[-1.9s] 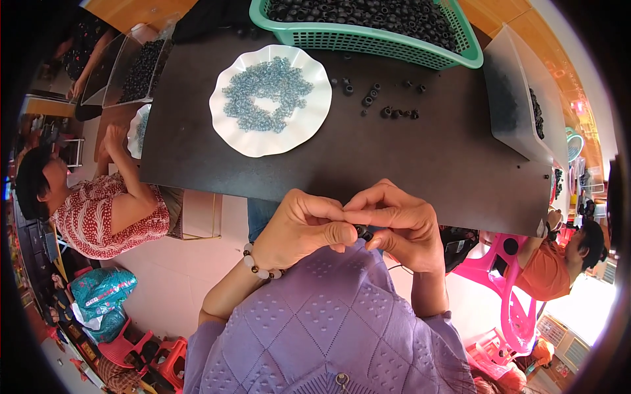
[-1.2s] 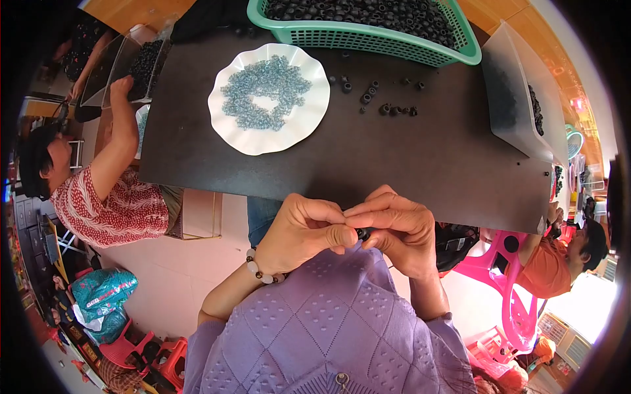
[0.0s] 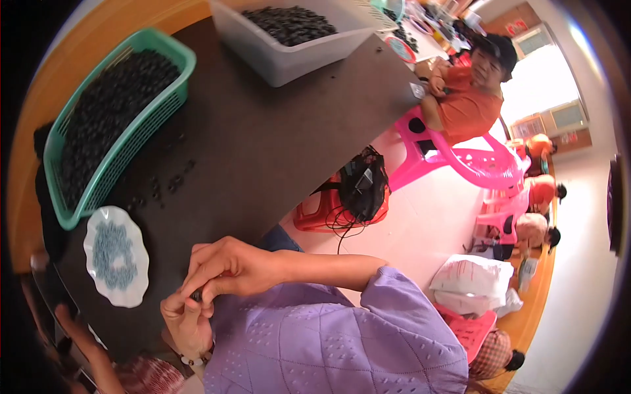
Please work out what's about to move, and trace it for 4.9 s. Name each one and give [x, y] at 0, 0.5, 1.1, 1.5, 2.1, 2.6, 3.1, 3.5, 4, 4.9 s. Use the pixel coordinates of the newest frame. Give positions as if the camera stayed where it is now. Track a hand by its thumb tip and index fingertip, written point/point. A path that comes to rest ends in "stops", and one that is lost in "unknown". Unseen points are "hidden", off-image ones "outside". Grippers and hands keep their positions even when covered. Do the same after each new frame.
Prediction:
black plastic bead assembly: [196, 295] [194, 280] [195, 275] [199, 271] [201, 268] [202, 268] [202, 269] [204, 268] [223, 268] [238, 275]
left hand: [190, 299]/[206, 294] [183, 283]/[196, 283] [181, 281]/[195, 277] [180, 272]/[199, 280] [183, 271]/[202, 279] [185, 272]/[201, 276] [185, 271]/[202, 275] [188, 271]/[204, 276] [211, 274]/[220, 279] [234, 281]/[236, 276]
right hand: [209, 302]/[188, 297] [209, 286]/[189, 278] [210, 281]/[193, 272] [214, 278]/[200, 268] [217, 273]/[203, 265] [216, 274]/[203, 266] [217, 275]/[204, 267] [219, 275]/[206, 267] [232, 275]/[216, 261] [252, 284]/[222, 266]

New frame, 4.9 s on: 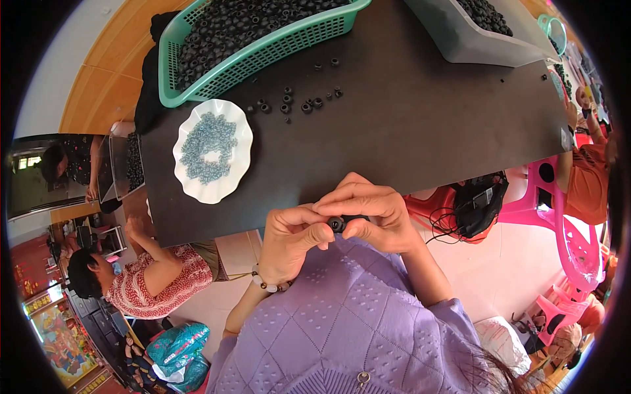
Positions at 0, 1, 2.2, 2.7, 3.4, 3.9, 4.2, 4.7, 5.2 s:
hollow black plastic bead: [307, 107] [307, 107] [307, 107] [306, 110] [312, 185] [317, 191] [316, 191] [316, 192] [292, 186]
left hand: [328, 229]/[332, 224] [284, 185]/[297, 200] [289, 181]/[306, 192] [291, 183]/[307, 187] [291, 182]/[313, 190] [299, 189]/[317, 191] [303, 188]/[321, 194] [302, 192]/[325, 191] [282, 186]/[300, 189]
right hand: [347, 241]/[325, 208] [458, 86]/[455, 65] [324, 109]/[313, 93] [314, 115]/[307, 102] [321, 185]/[307, 180] [324, 200]/[319, 182] [322, 202]/[317, 180] [321, 201]/[316, 184] [324, 175]/[320, 155]

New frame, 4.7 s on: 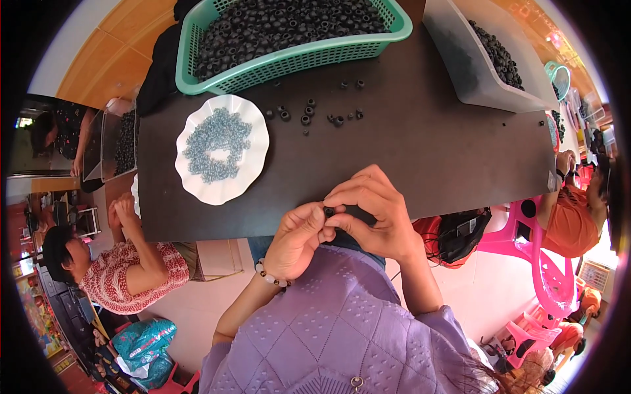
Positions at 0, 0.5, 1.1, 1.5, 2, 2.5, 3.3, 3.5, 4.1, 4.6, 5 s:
hollow black plastic bead: [329, 211] [304, 201] [290, 203] [293, 200] [294, 195] [298, 197] [277, 188] [274, 190] [278, 194] stops
left hand: [316, 208]/[337, 210] [295, 200]/[312, 205] [278, 202]/[295, 205] [283, 199]/[299, 200] [281, 195]/[297, 195] [288, 196]/[302, 200] [268, 189]/[283, 185] [266, 191]/[282, 188] [271, 196]/[287, 192] stops
right hand: [334, 220]/[335, 203] [339, 195]/[338, 175] [307, 131]/[298, 116] [313, 136]/[308, 128] [296, 133]/[296, 126] [252, 131]/[231, 118] [255, 134]/[238, 127] [246, 132]/[243, 130] [237, 125]/[236, 122] [238, 141]/[232, 132] [244, 132]/[236, 131]

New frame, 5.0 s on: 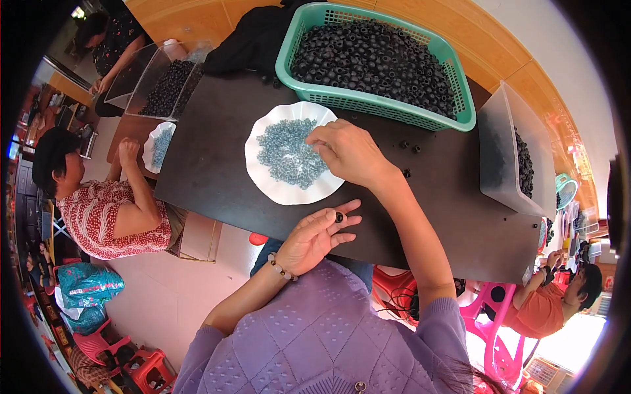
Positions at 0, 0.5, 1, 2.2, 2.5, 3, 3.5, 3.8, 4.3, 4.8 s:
hollow black plastic bead: [338, 217] [342, 219] [342, 220] [336, 220] [334, 218] [329, 216] [367, 221] [385, 234] [384, 238] [377, 243]
small translucent blue ring: hidden hidden hidden hidden hidden hidden hidden [396, 233] [394, 240] [383, 245]
left hand: [329, 214]/[346, 214] [335, 214]/[352, 213] [335, 215]/[352, 215] [327, 216]/[340, 216] [326, 215]/[341, 213] [320, 213]/[333, 213] [357, 218]/[367, 221] [377, 230]/[383, 235] [376, 234]/[382, 237] [372, 241]/[378, 239]
right hand: [323, 148]/[316, 143] [317, 169]/[313, 166] [320, 165]/[321, 163] [311, 171]/[306, 165] [304, 167]/[299, 159] [318, 165]/[313, 159] [402, 205]/[401, 192] [398, 238]/[404, 231] [393, 249]/[402, 242] [388, 253]/[397, 246]

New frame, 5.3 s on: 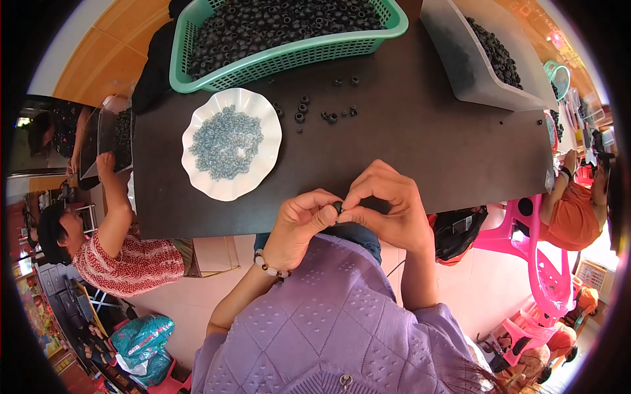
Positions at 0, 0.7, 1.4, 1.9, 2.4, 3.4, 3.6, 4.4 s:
hollow black plastic bead: [337, 207] [320, 189] [321, 191] [319, 192] [323, 194] stops
small translucent blue ring: [331, 198] [320, 189] [321, 191] [319, 192] [323, 194] stops
left hand: [332, 209]/[341, 202] [311, 188]/[323, 192] [311, 189]/[327, 194] [308, 189]/[325, 195] [313, 192]/[328, 196] stops
right hand: [343, 220]/[354, 207] [352, 160]/[354, 151] outside outside [378, 122]/[374, 114] [368, 83]/[359, 76] [369, 88]/[363, 78] [354, 106]/[356, 102]

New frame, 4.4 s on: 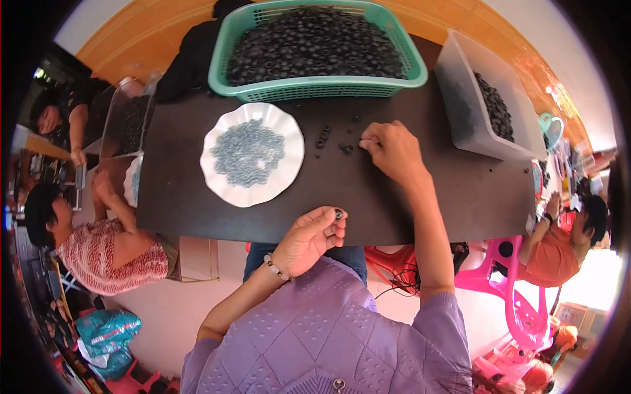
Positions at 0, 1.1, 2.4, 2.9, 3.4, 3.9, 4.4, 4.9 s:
hollow black plastic bead: [338, 214] [345, 212] [356, 225] [355, 229] [356, 233] [364, 239] [373, 245] [374, 247]
small black plastic cap: [362, 141] [372, 206] [364, 226] [359, 231] [358, 235] [365, 239] [373, 243] [373, 246]
left hand: [329, 211]/[341, 217] [334, 211]/[347, 214] [342, 219]/[353, 227] [344, 224]/[352, 230] [347, 234]/[352, 233] [350, 232]/[360, 232] [362, 241]/[372, 244] [365, 245]/[372, 244]
right hand: [370, 143]/[372, 139] [376, 207]/[371, 200] [363, 236]/[371, 224] [359, 239]/[367, 229] [365, 243]/[370, 231] [364, 258]/[358, 231] [375, 264]/[368, 234] [378, 264]/[367, 238]

